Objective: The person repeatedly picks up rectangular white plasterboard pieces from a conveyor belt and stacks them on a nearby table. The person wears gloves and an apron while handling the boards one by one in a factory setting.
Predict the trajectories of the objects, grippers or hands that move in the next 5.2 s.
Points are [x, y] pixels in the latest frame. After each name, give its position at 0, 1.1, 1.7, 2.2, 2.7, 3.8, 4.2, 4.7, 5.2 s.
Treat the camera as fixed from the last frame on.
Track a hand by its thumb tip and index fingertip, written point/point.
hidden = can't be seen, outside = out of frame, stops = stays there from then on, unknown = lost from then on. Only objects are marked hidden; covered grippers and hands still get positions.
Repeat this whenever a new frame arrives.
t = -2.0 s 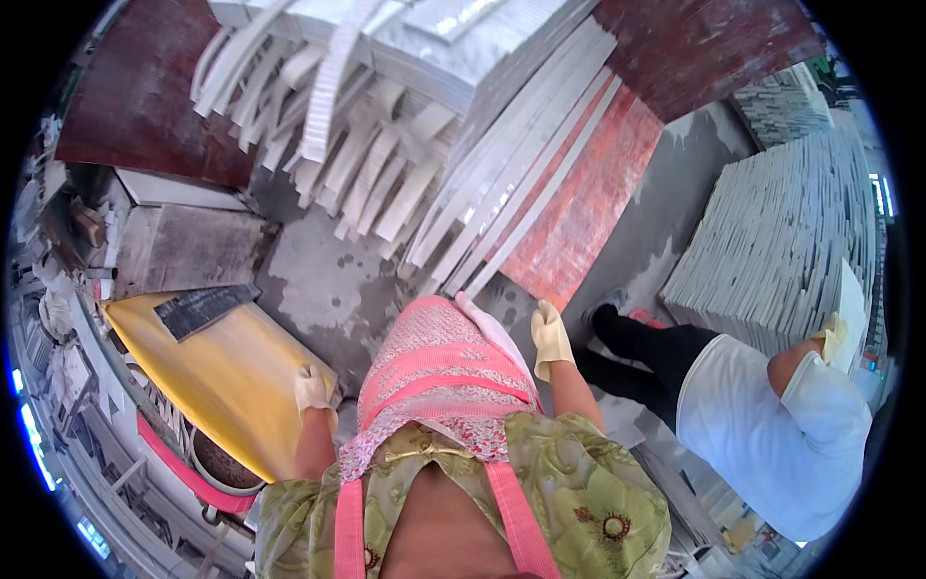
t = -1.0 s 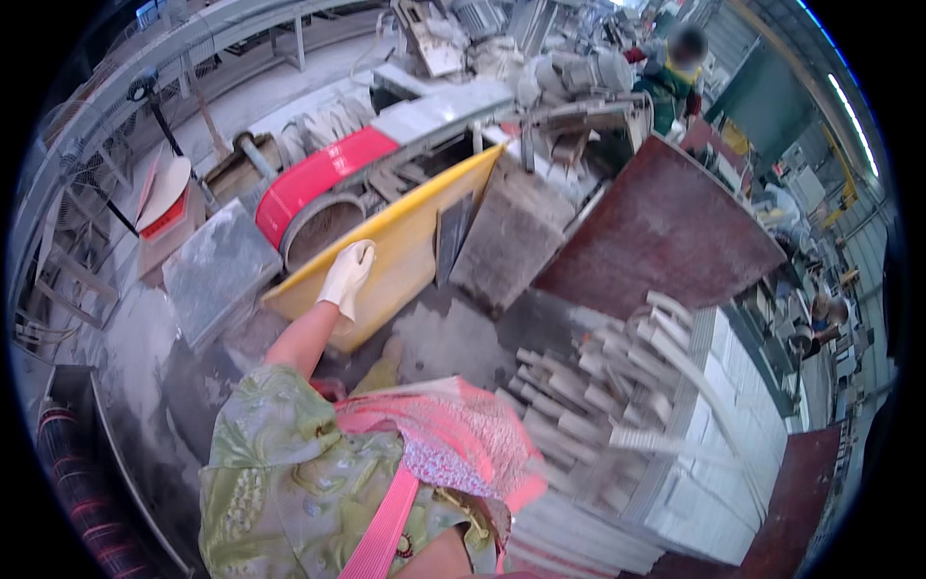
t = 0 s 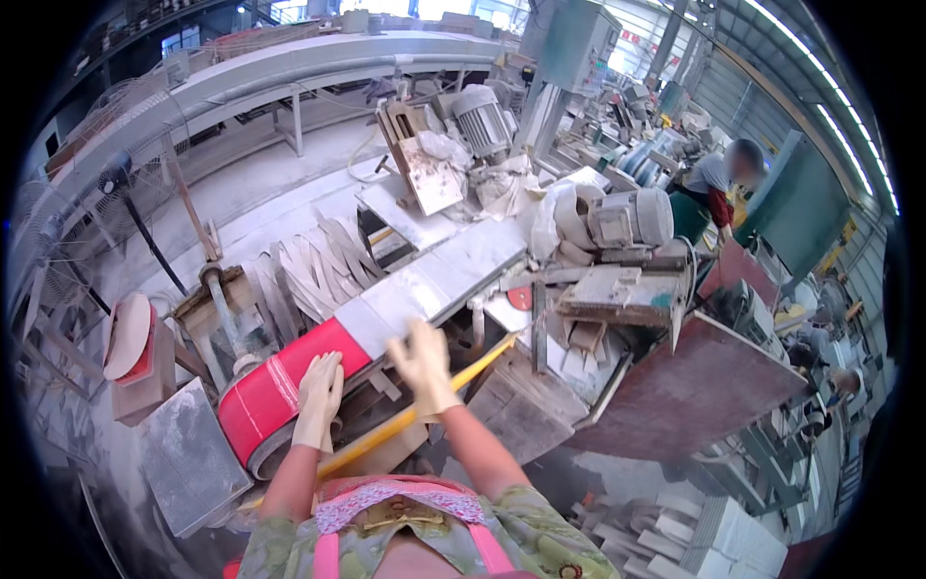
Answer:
stack of small white rectangular boards: [360, 327] [353, 326] [348, 332] [361, 307] [376, 301] [389, 285] [385, 292] stops
left hand: [338, 368]/[337, 357] [358, 328]/[366, 334] [343, 330]/[352, 335] [376, 308]/[362, 315] [383, 306]/[372, 305] [407, 287]/[380, 287] [405, 293]/[380, 294] [406, 290]/[377, 291] [401, 295]/[373, 298]
right hand: [392, 342]/[406, 322] [371, 338]/[375, 324] [379, 329]/[388, 308] [386, 312]/[396, 294] [411, 290]/[412, 294] [417, 295]/[409, 299] [439, 296]/[446, 274] [418, 293]/[412, 296] [455, 270]/[461, 264]

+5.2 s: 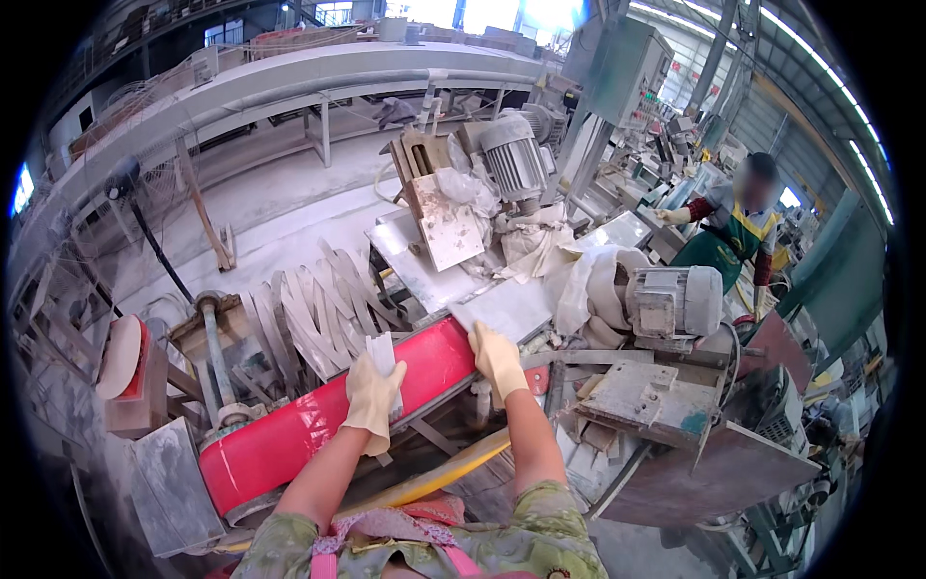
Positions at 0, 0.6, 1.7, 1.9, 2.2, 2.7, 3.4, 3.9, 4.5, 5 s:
stack of small white rectangular boards: [382, 360] [381, 363] [375, 364] [378, 368] [371, 374] [371, 375] [392, 363] [373, 378] [313, 414] [299, 421]
left hand: [403, 365]/[372, 361] [402, 367]/[365, 352] [399, 370]/[359, 353] [399, 373]/[358, 354] [392, 379]/[355, 352] [392, 377]/[360, 353] [403, 361]/[362, 346] [377, 399]/[352, 338] [301, 435]/[266, 381] [274, 416]/[261, 396]
right hand: [469, 335]/[477, 327] [432, 354]/[440, 339] [405, 376]/[398, 377] [429, 360]/[435, 345] [493, 332]/[514, 307] [513, 306]/[505, 313] [388, 396]/[409, 378] [335, 418]/[350, 400] [377, 370]/[366, 361] [330, 404]/[329, 381]

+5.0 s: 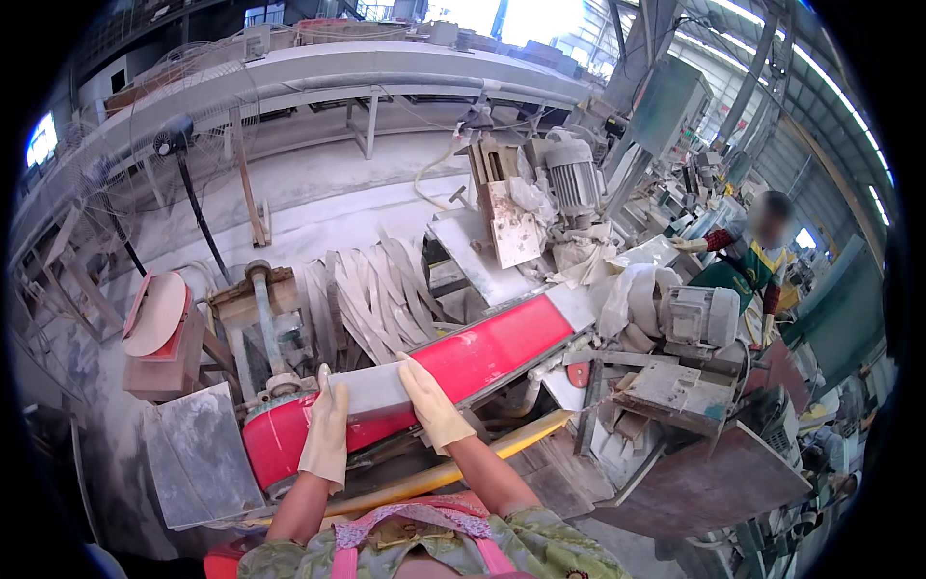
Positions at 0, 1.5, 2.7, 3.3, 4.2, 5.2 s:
stack of small white rectangular boards: [368, 392] [357, 396] [366, 377] outside hidden hidden
left hand: [344, 386]/[324, 367] [358, 423]/[351, 355] [384, 401]/[398, 369] outside unknown
right hand: [408, 377]/[403, 356] [382, 380]/[381, 357] outside outside unknown

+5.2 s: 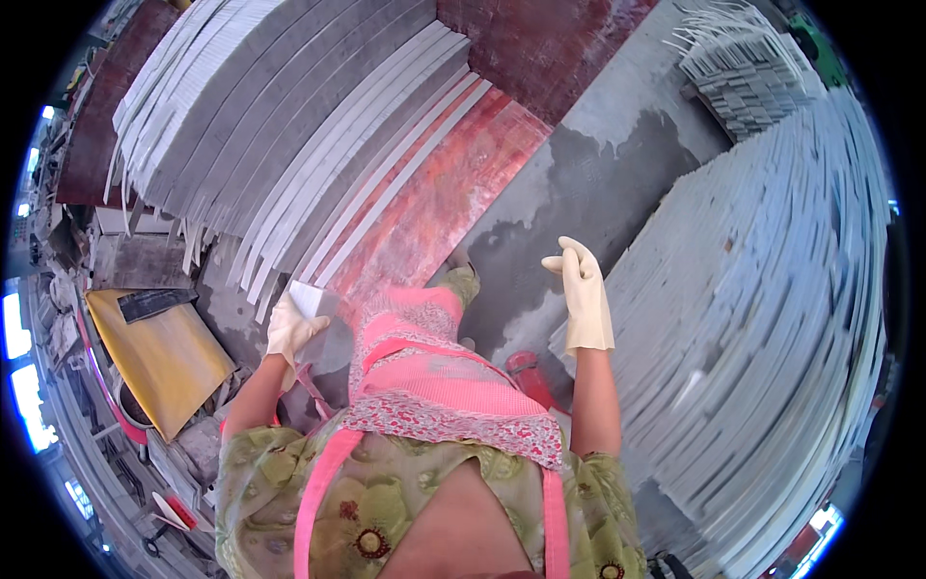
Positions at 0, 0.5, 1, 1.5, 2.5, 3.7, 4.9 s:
stack of small white rectangular boards: [314, 318] [385, 188] [466, 112] [485, 94] [477, 80] [484, 88] [479, 75]
long thin white strip: [370, 172] [370, 172] [370, 172] [370, 172] [387, 180] [390, 171] [391, 167]
left hand: [323, 322]/[295, 296] [388, 205]/[371, 170] [469, 114]/[478, 103] [484, 102]/[498, 89] [436, 111]/[442, 108] [432, 103]/[435, 96] [431, 102]/[436, 96]
right hand: [571, 256]/[565, 246] [566, 156]/[560, 161] [537, 136]/[533, 147] [535, 113]/[535, 121] [481, 97]/[482, 75] [508, 91]/[506, 100] [487, 88]/[499, 72]

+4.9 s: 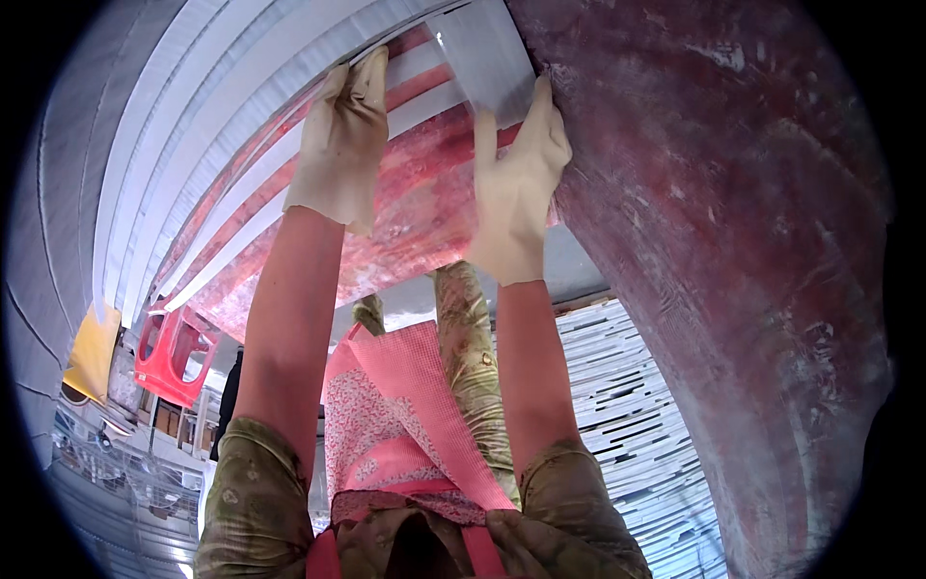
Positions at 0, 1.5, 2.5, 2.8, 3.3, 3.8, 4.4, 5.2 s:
stack of small white rectangular boards: [485, 61] [493, 63] [492, 66] [493, 67] [484, 63] [472, 42] [473, 61] [498, 67]
long thin white strip: [258, 142] [265, 139] [262, 130] [264, 127] [244, 177] [246, 179] [247, 138] [252, 140]
left hand: [334, 69]/[352, 58] [336, 69]/[358, 55] [331, 72]/[354, 51] [330, 66]/[357, 49] [329, 80]/[356, 82] [339, 84]/[364, 80] [328, 60]/[345, 49] [331, 63]/[355, 45]
right hand: [481, 112]/[545, 81] [503, 140]/[542, 119] [504, 100]/[527, 87] [492, 101]/[526, 87] [498, 126]/[517, 112] [450, 89]/[486, 31] [450, 91]/[491, 31] [498, 121]/[510, 104]

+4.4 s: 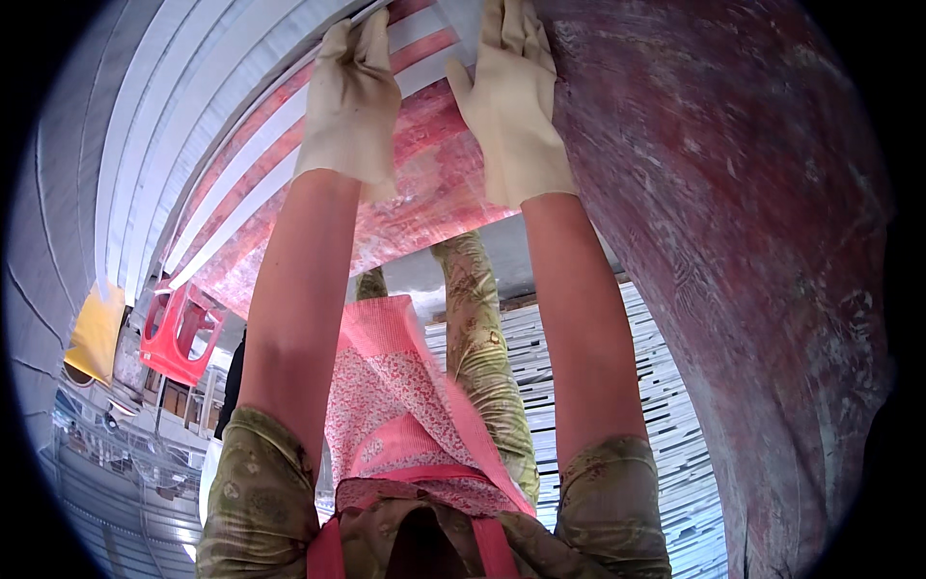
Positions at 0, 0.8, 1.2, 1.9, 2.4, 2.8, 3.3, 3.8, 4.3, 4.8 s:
stack of small white rectangular boards: [477, 29] [505, 36] [500, 37] [498, 27] [468, 11] [468, 22] [470, 14] [485, 22] stops
long thin white strip: [249, 110] [252, 110] [246, 118] [230, 158] [236, 149] [241, 141] [242, 139] [228, 182] [225, 216] [225, 216]
left hand: [330, 31]/[348, 20] [334, 34]/[358, 16] [332, 33]/[366, 18] [313, 60]/[341, 47] [337, 93]/[359, 87] [328, 42]/[344, 31] [324, 38]/[347, 29] [311, 71]/[333, 62] [262, 352]/[266, 340] [257, 370]/[257, 357]
right hand: [454, 59]/outside [504, 89]/[517, 73] [503, 78]/[504, 66] [511, 126]/[528, 103] [464, 21]/outside [490, 7]/outside outside [470, 82]/[492, 30] [533, 337]/[538, 333] [514, 244]/[522, 228]

